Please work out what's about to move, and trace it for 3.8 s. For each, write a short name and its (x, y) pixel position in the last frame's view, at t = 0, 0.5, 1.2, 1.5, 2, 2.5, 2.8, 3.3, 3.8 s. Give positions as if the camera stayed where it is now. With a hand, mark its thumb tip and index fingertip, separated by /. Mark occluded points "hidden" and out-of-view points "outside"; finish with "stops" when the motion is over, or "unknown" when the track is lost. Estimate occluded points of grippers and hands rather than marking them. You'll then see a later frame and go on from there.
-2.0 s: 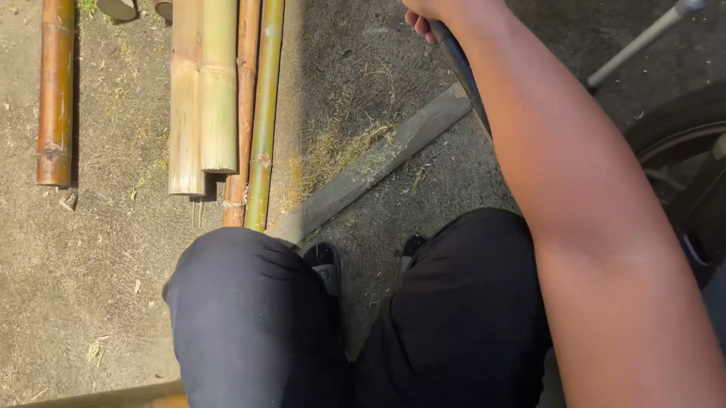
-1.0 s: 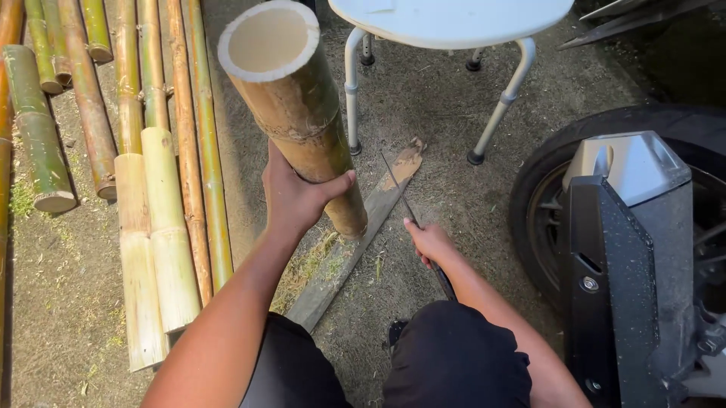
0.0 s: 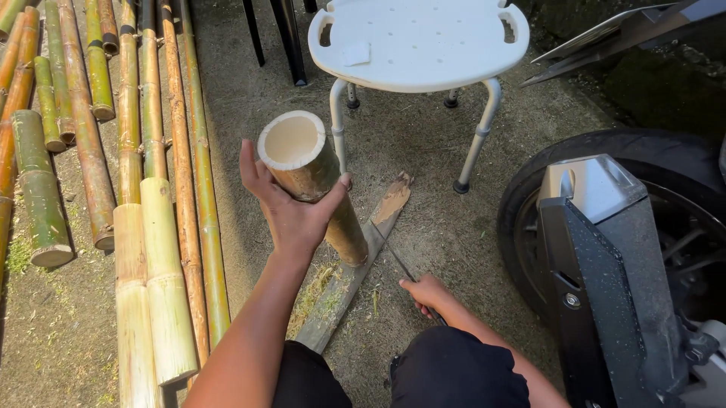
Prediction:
thick green-brown bamboo section: (323, 198) (315, 208) (307, 220) (306, 219) (304, 218) (293, 223) (272, 252) (253, 274) (288, 234)
long black-handled machete: (413, 281) (418, 285) (413, 288) (411, 293) (409, 296) (404, 295) (399, 308) (398, 321) (411, 322)
left hand: (344, 184)/(244, 146) (319, 193)/(222, 162) (320, 212)/(245, 175) (321, 202)/(246, 172) (316, 202)/(243, 170) (276, 214)/(210, 179) (215, 259)/(170, 208) (190, 276)/(161, 225) (251, 213)/(221, 166)
right hand: (401, 279)/(418, 300) (408, 294)/(413, 297) (406, 287)/(409, 300) (405, 298)/(409, 305) (403, 303)/(410, 311) (397, 297)/(399, 304) (393, 305)/(402, 320) (396, 330)/(404, 321) (397, 319)/(404, 327)

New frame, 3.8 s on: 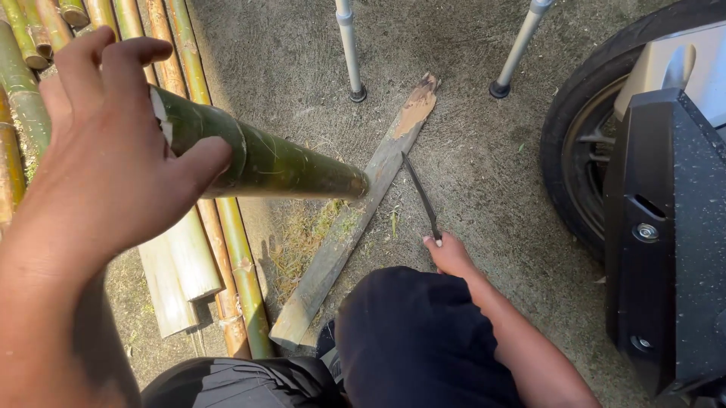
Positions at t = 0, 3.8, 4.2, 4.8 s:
thick green-brown bamboo section: (263, 162) hidden (276, 160) (260, 183)
long black-handled machete: (437, 236) (393, 235) (404, 235) (388, 243)
right hand: (422, 234)/(429, 240) (393, 241)/(403, 261) stops

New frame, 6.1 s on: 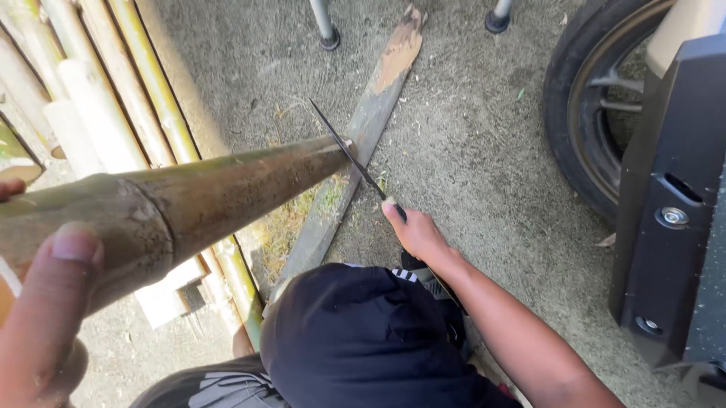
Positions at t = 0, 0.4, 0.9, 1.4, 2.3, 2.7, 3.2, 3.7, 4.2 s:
thick green-brown bamboo section: (216, 199) (230, 194) (234, 178) (229, 179) (231, 162) (228, 174) (225, 178) (179, 163) (198, 206)
long black-handled machete: (389, 202) (394, 208) (371, 202) (395, 205) (382, 199) (401, 199) (384, 200) (381, 206) (396, 206)
left hand: (78, 226)/(27, 186) (123, 216)/(43, 172) (117, 204)/(60, 154) (111, 190)/(41, 142) (113, 159)/(41, 134) (112, 174)/(36, 147) (99, 186)/(32, 152) outside (116, 269)/(2, 195)

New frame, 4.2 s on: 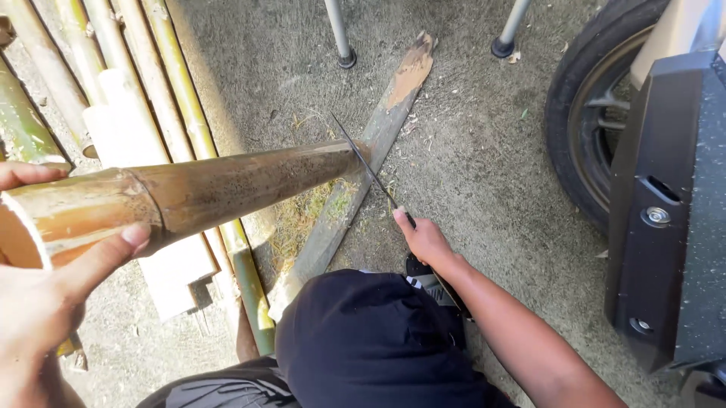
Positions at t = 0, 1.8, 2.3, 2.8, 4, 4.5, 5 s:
thick green-brown bamboo section: (216, 189) hidden hidden hidden (201, 220) (198, 238) (193, 228)
long black-handled machete: (400, 211) (379, 244) (364, 257) (366, 247) (362, 247) (386, 255) (375, 249)
right hand: (396, 210)/(404, 234) (377, 242)/(386, 264) (363, 260)/(371, 273) (367, 248)/(377, 264) (363, 250)/(366, 256) (380, 246)/(391, 273) (374, 252)/(378, 256)

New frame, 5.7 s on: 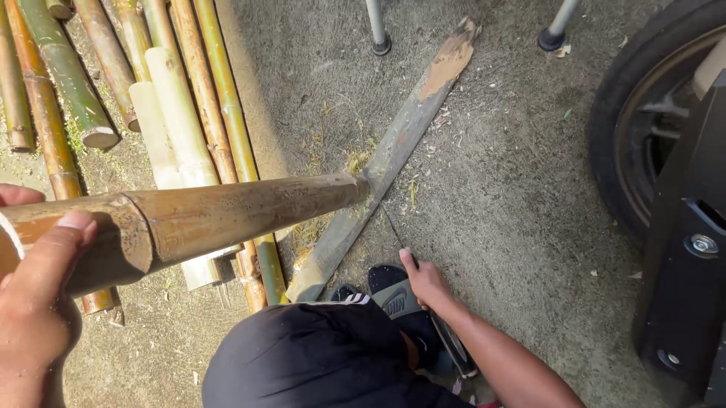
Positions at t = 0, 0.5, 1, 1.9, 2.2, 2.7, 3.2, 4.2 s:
thick green-brown bamboo section: (216, 216) (218, 226) (231, 255) (228, 262) (224, 259) (228, 283) (225, 287) (220, 293)
long black-handled machete: (406, 252) (404, 242) (401, 249) (397, 247) (379, 243) (406, 244) (376, 261) (408, 240)
left hand: (75, 224)/(64, 210) (89, 257)/(37, 209) (126, 318)/(75, 311) (121, 323)/(61, 327) (124, 334)/(62, 340) (116, 345)/(61, 354) (117, 353)/(67, 367) (111, 362)/(66, 377)
right hand: (393, 255)/(401, 274) (405, 246)/(418, 279) (400, 249)/(414, 284) (391, 259)/(397, 264) (388, 252)/(400, 263) (396, 248)/(410, 260) (385, 257)/(401, 267) (408, 242)/(430, 263)

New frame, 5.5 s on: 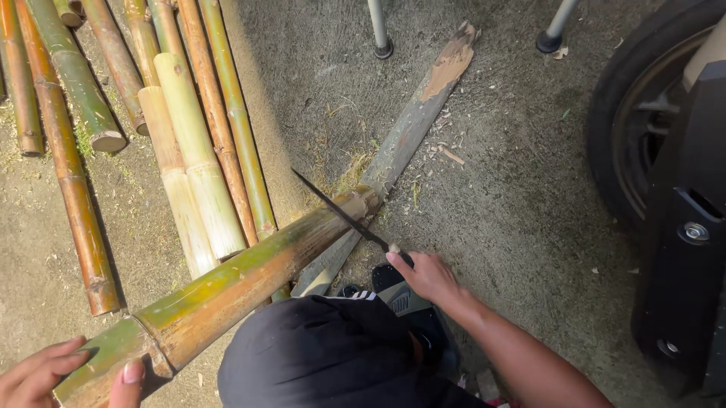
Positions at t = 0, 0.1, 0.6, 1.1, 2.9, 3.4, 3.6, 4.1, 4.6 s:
thick green-brown bamboo section: (227, 292) (232, 299) (219, 313) (238, 277) hidden outside outside outside outside
long black-handled machete: (392, 249) (399, 251) (414, 243) (425, 228) (452, 187) (459, 243) (454, 243) (396, 225) (374, 237)
left hand: (134, 368)/(84, 372) (130, 371)/(81, 380) (120, 385)/(64, 398) (226, 364)/(190, 367) unknown
right hand: (399, 257)/(419, 272) (399, 257)/(420, 271) (405, 252)/(424, 269) (412, 251)/(435, 260) (438, 213)/(452, 223) (435, 258)/(444, 275) (427, 268)/(438, 288) (368, 250)/(373, 271) (339, 254)/(355, 292)

